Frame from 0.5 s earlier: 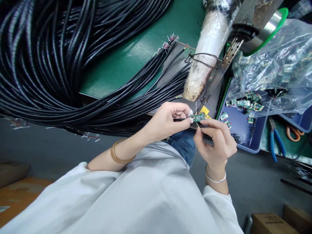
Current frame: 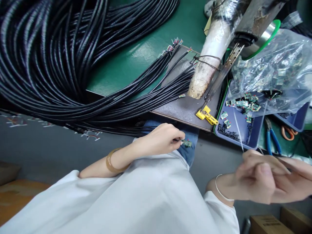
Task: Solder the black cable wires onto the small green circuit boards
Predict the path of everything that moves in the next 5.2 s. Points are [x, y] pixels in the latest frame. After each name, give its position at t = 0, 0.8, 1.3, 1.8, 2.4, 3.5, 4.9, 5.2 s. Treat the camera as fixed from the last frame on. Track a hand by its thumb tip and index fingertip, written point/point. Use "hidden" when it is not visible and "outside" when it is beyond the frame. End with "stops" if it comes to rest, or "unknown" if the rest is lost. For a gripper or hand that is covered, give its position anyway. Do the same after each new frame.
black cable: [176, 140] [177, 162] [176, 127] [185, 120] [187, 115] [185, 114] [186, 117] [186, 119]
small green circuit board: [187, 143] [187, 172] hidden hidden hidden hidden hidden hidden
small green circuit board: [227, 124] [228, 123] [237, 127] [209, 120] [204, 113] [205, 110] [205, 112] [204, 116]
thin silver solder wire: [239, 132] [225, 106] [227, 110] hidden hidden hidden hidden hidden
left hand: [180, 142]/[177, 148] [183, 173]/[182, 179] [190, 130]/[184, 129] [199, 125]/[194, 124] [199, 116]/[194, 121] [198, 113]/[199, 118] [200, 120]/[197, 121] [199, 120]/[196, 123]
right hand: [267, 156]/[273, 151] [227, 125]/[232, 126] [242, 126]/[250, 132] [207, 129]/[209, 129] [204, 123]/[205, 126] [202, 122]/[205, 128] [204, 121]/[206, 125] [206, 123]/[209, 125]

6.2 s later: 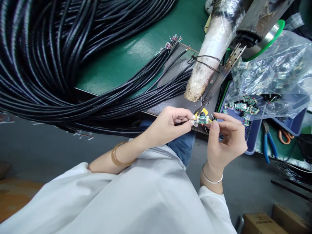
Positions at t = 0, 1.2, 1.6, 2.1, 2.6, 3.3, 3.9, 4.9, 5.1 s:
black cable: [181, 123] [179, 130] [178, 133] [177, 134] [179, 134] [178, 132] [178, 132] [176, 132] [176, 133]
small green circuit board: [202, 119] [196, 126] [194, 130] [194, 131] [192, 132] [193, 131] [193, 129] [194, 129] [193, 133]
left hand: [194, 125]/[195, 129] [190, 130]/[188, 131] [191, 136]/[187, 135] [191, 135]/[188, 137] [190, 137]/[187, 140] [190, 134]/[186, 135] [191, 134]/[187, 136] [191, 135]/[188, 135] [191, 136]/[185, 136]
right hand: [209, 123]/[212, 125] [198, 136]/[198, 124] [194, 133]/[191, 131] [210, 132]/[207, 126] [194, 137]/[192, 129] [196, 138]/[194, 129] [196, 135]/[195, 130] [195, 133]/[194, 135] [197, 134]/[198, 136]

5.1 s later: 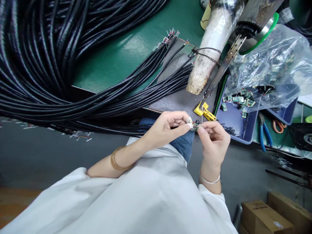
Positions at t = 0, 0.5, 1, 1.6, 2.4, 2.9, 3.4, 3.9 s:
black cable: [179, 127] [179, 122] [184, 111] stops
small green circuit board: [195, 126] [195, 120] [202, 109] [204, 108] [202, 110] [204, 108] stops
left hand: [194, 128]/[189, 129] [191, 124]/[188, 127] [195, 112]/[194, 116] [197, 110]/[196, 114] [193, 115]/[189, 118] [198, 112]/[191, 116] [198, 110]/[193, 117] [198, 111]/[195, 118]
right hand: [200, 127]/[200, 129] [197, 125]/[198, 126] [202, 122]/[205, 124] [204, 121]/[206, 122] [203, 120]/[204, 122] [204, 118]/[205, 120] [204, 119]/[206, 121] [204, 118]/[204, 118]

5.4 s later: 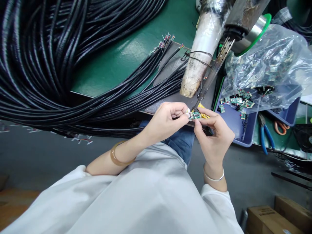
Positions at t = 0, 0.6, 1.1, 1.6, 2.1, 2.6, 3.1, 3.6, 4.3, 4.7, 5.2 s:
black cable: [178, 118] [179, 115] [177, 118] [174, 124] [175, 126] [176, 121] [178, 114] stops
small green circuit board: [196, 116] [198, 112] [196, 115] [191, 121] [190, 123] [194, 119] [196, 114] [198, 113] stops
left hand: [188, 117]/[186, 122] [191, 112]/[187, 118] [190, 118]/[187, 120] [187, 126]/[186, 125] [188, 129]/[185, 129] [188, 120]/[186, 123] [189, 113]/[189, 115] stops
right hand: [196, 122]/[197, 124] [199, 119]/[198, 122] [197, 121]/[197, 123] [196, 129]/[192, 120] [195, 129]/[190, 120] [213, 126]/[220, 118] [196, 121]/[197, 122] [197, 122]/[199, 124] [198, 122]/[200, 125] [197, 122]/[198, 125] [197, 116]/[197, 120]

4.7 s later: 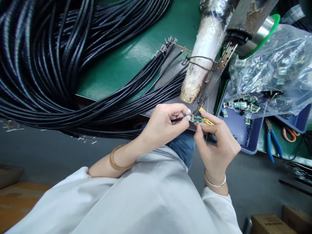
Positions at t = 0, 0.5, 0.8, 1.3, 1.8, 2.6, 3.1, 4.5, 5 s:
right hand: [198, 128]/[198, 131] [198, 122]/[197, 126] [216, 129]/[215, 129] [199, 128]/[197, 131] [199, 125]/[198, 130] [197, 130]/[198, 135] [199, 127]/[199, 132] [199, 127]/[198, 134] [199, 129]/[199, 134]

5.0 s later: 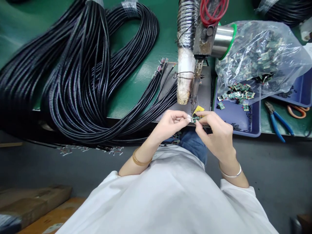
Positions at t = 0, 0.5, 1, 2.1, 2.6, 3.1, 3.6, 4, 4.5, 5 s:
black cable: [179, 121] [188, 149] [178, 138] [186, 131] [185, 131] [184, 131] [181, 133] [180, 126] [180, 119] [180, 118]
small green circuit board: [196, 118] [202, 153] [189, 126] [198, 121] [197, 122] [196, 121] [195, 122] [194, 120] [195, 112] [195, 111]
thin silver solder wire: hidden [245, 116] [204, 97] [204, 97] [204, 97] [204, 97] [204, 97] [204, 97] hidden hidden
left hand: [193, 120]/[191, 124] [190, 154]/[195, 156] [185, 137]/[190, 133] [192, 129]/[196, 125] [191, 133]/[193, 129] [191, 132]/[193, 128] [190, 132]/[192, 129] [191, 125]/[190, 128] [193, 118]/[188, 121] [192, 118]/[188, 120]
right hand: [199, 122]/[199, 126] [260, 121]/[254, 125] [218, 113]/[218, 112] [198, 129]/[195, 128] [206, 125]/[204, 128] [199, 128]/[198, 133] [206, 129]/[208, 127] [201, 128]/[200, 127] [198, 121]/[197, 123] [196, 119]/[195, 121]

